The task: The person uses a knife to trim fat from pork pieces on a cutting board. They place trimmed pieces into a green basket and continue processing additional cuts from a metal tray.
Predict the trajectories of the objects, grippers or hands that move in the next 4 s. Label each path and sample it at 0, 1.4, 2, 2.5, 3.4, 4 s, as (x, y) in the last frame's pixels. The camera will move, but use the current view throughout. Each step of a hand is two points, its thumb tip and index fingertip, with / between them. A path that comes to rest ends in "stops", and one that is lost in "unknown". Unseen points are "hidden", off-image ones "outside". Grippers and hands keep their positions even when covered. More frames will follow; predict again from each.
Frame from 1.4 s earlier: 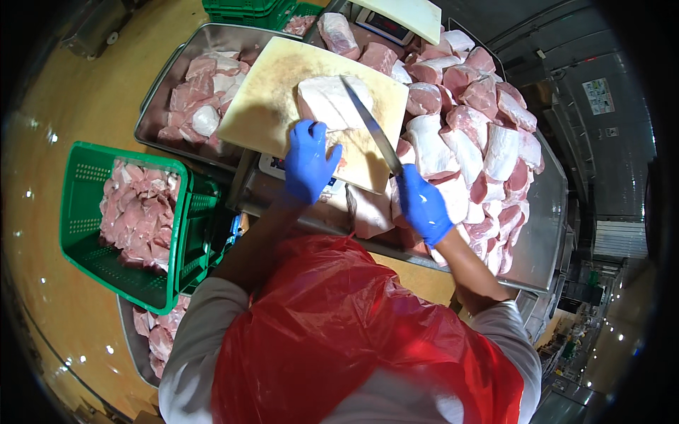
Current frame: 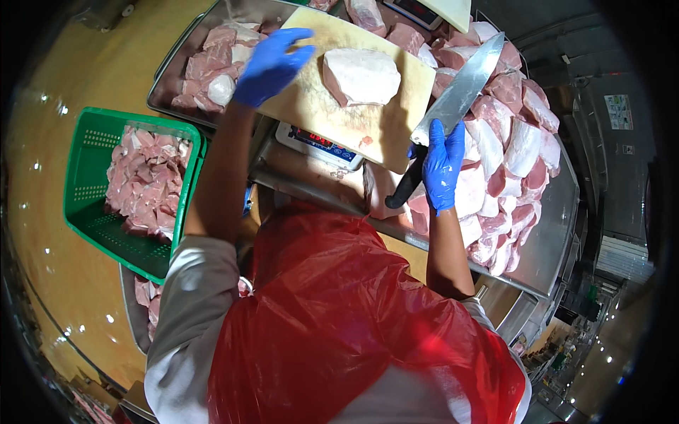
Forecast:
large black-handled knife: (450, 108) (393, 158) (334, 64) (382, 159) (407, 59) (332, 98)
fat-capped pork loin piece: (361, 77) (361, 77) (361, 77) (361, 77) (357, 82) (345, 76)
small pork trimming: hidden hidden (323, 89) (272, 96) hidden hidden
left hand: (305, 53)/(310, 33) (294, 97)/(287, 82) (324, 100)/(320, 97) (263, 94)/(261, 93) (325, 91)/(326, 82) (300, 137)/(302, 127)
right hand: (436, 121)/(435, 115) (423, 212)/(425, 200) (338, 102)/(347, 96) (407, 208)/(411, 195) (402, 62)/(399, 57) (360, 130)/(360, 117)

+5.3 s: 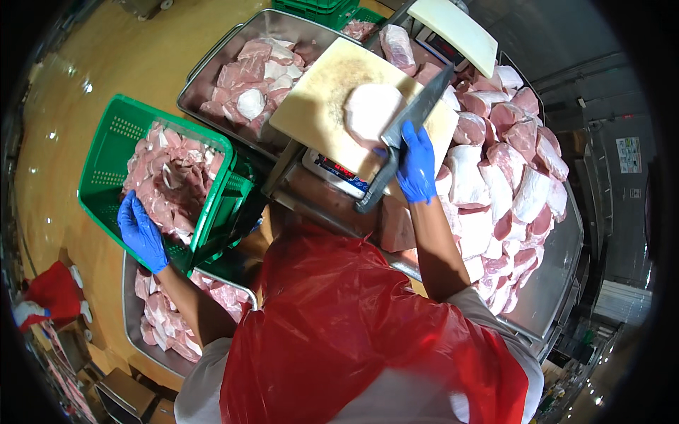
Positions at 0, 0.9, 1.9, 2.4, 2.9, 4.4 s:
large black-handled knife: (410, 125) (419, 265) (453, 156) (455, 163) (440, 127) (359, 125)
fat-capped pork loin piece: (397, 225) (399, 226) (387, 126) (408, 125) (389, 125) (389, 125)
left hand: (135, 201)/(130, 194) (408, 202)/(395, 191) (367, 96)/(355, 87) (395, 123)/(402, 95) (340, 131)/(342, 119) (364, 149)/(361, 143)
right hand: (407, 123)/(399, 117) (414, 273)/(410, 266) (450, 170)/(438, 157) (448, 180)/(440, 177) (427, 162)/(435, 150) (381, 157)/(386, 148)

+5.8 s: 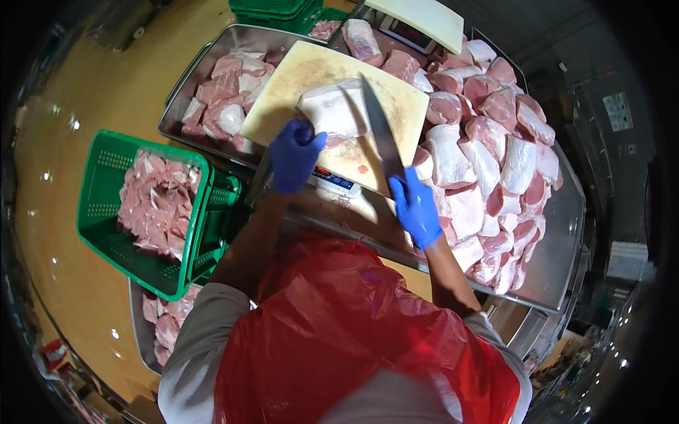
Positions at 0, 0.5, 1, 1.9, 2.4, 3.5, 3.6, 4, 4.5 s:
large black-handled knife: (384, 143) (308, 118) (379, 153) (388, 149) (317, 110) (361, 147) (399, 152) (457, 144) (443, 141)
fat-capped pork loin piece: (335, 110) (335, 110) (335, 110) (335, 110) (335, 110) (335, 110) (335, 110) (335, 110) (350, 109)
small pork trimming: hidden (324, 138) (277, 163) hidden hidden hidden hidden hidden hidden
small pork trimming: hidden hidden hidden hidden hidden (317, 153) (280, 173) hidden hidden
left hand: (323, 137)/(311, 133) (323, 144)/(318, 152) (275, 166)/(272, 167) (282, 63)/(281, 48) (326, 152)/(322, 147) (298, 168)/(292, 163) (265, 172)/(259, 171) (206, 150)/(191, 132) (351, 132)/(360, 115)
right hand: (393, 181)/(399, 173) (338, 142)/(340, 130) (418, 188)/(420, 177) (386, 163)/(379, 154) (340, 137)/(344, 125) (377, 157)/(374, 146) (420, 162)/(410, 152) (450, 163)/(448, 160) (436, 166)/(438, 163)

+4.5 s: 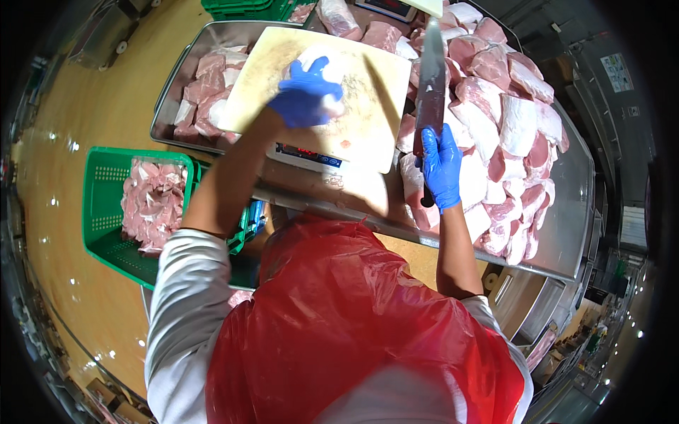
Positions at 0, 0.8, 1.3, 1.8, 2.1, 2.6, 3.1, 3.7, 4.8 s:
large black-handled knife: (430, 106) (275, 84) (385, 109) (268, 89) (373, 136) (284, 76) (369, 163) (273, 83) (368, 94)
fat-capped pork loin piece: (317, 85) (299, 86) (299, 86) (299, 86) (299, 86) (299, 86) (299, 86) (299, 86) (306, 86)
thin pork trimming: hidden hidden hidden hidden (299, 130) (284, 134) (265, 125) hidden hidden
left hand: (331, 109)/(338, 91) (280, 153)/(277, 146) (289, 121)/(271, 110) (292, 127)/(273, 118) (285, 135)/(270, 130) (275, 146)/(261, 142) (238, 118)/(237, 119) (271, 115)/(263, 110) (281, 76)/(281, 63)
right hand: (425, 134)/(427, 130) (301, 104)/(307, 95) (418, 139)/(422, 133) (302, 114)/(306, 104) (412, 151)/(405, 140) (299, 112)/(306, 100) (404, 193)/(405, 180) (286, 110)/(290, 99) (358, 102)/(356, 96)

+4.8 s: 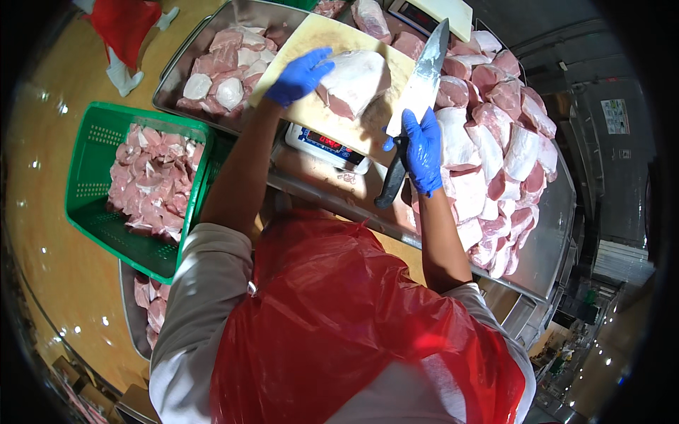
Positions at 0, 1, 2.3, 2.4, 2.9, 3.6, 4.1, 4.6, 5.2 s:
large black-handled knife: (415, 106) (355, 148) (461, 150) (464, 149) (462, 150) (447, 138) (399, 97) (360, 97) (383, 80)
fat-capped pork loin piece: (353, 83) (362, 96) (362, 96) (362, 96) (384, 98) (359, 78) stops
left hand: (329, 66)/(330, 54) (292, 122)/(294, 114) (176, 115)/(161, 103) (203, 102)/(190, 89) (382, 115)/(396, 87) (318, 90)/(328, 82) (333, 136)/(340, 115) (319, 147)/(323, 135) (350, 102)/(340, 95)
right hand: (405, 111)/(402, 105) (372, 185)/(372, 171) (446, 178)/(447, 179) (449, 173)/(449, 171) (449, 175)/(449, 171) (442, 164)/(443, 161) (408, 123)/(410, 122) (388, 112)/(389, 104) (397, 106)/(401, 104)

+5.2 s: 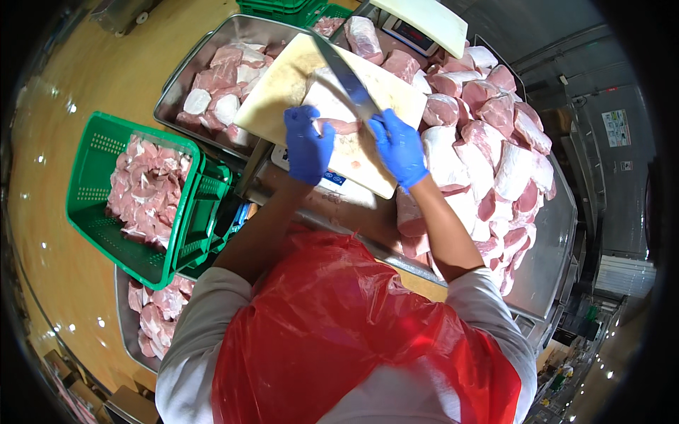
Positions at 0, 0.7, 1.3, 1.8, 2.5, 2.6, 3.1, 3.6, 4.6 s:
large black-handled knife: (359, 98) (411, 151) (332, 127) (457, 152) (384, 109) (369, 91) (442, 175) (466, 273) (484, 178)
long fat-capped pork loin piece: (513, 170) (513, 170) (513, 170) (513, 170) (513, 170) (513, 170) (513, 170) (512, 171) (432, 132)
thin pork trimming: (337, 126) (313, 127) (310, 128) hidden hidden hidden hidden hidden hidden
left hand: (327, 121)/(316, 114) (295, 131)/(277, 126) (291, 136)/(275, 130) (117, 190)/(109, 184) (309, 83)/(310, 76) (312, 84)/(315, 78) (221, 20)/(219, 14) (513, 165)/(513, 139) (402, 112)/(408, 106)
right hand: (373, 123)/(378, 121) (435, 164)/(436, 154) (355, 142)/(354, 132) (451, 181)/(456, 171) (388, 102)/(378, 101) (371, 87)/(361, 85) (435, 194)/(427, 180) (460, 278)/(456, 268) (478, 190)/(472, 169)

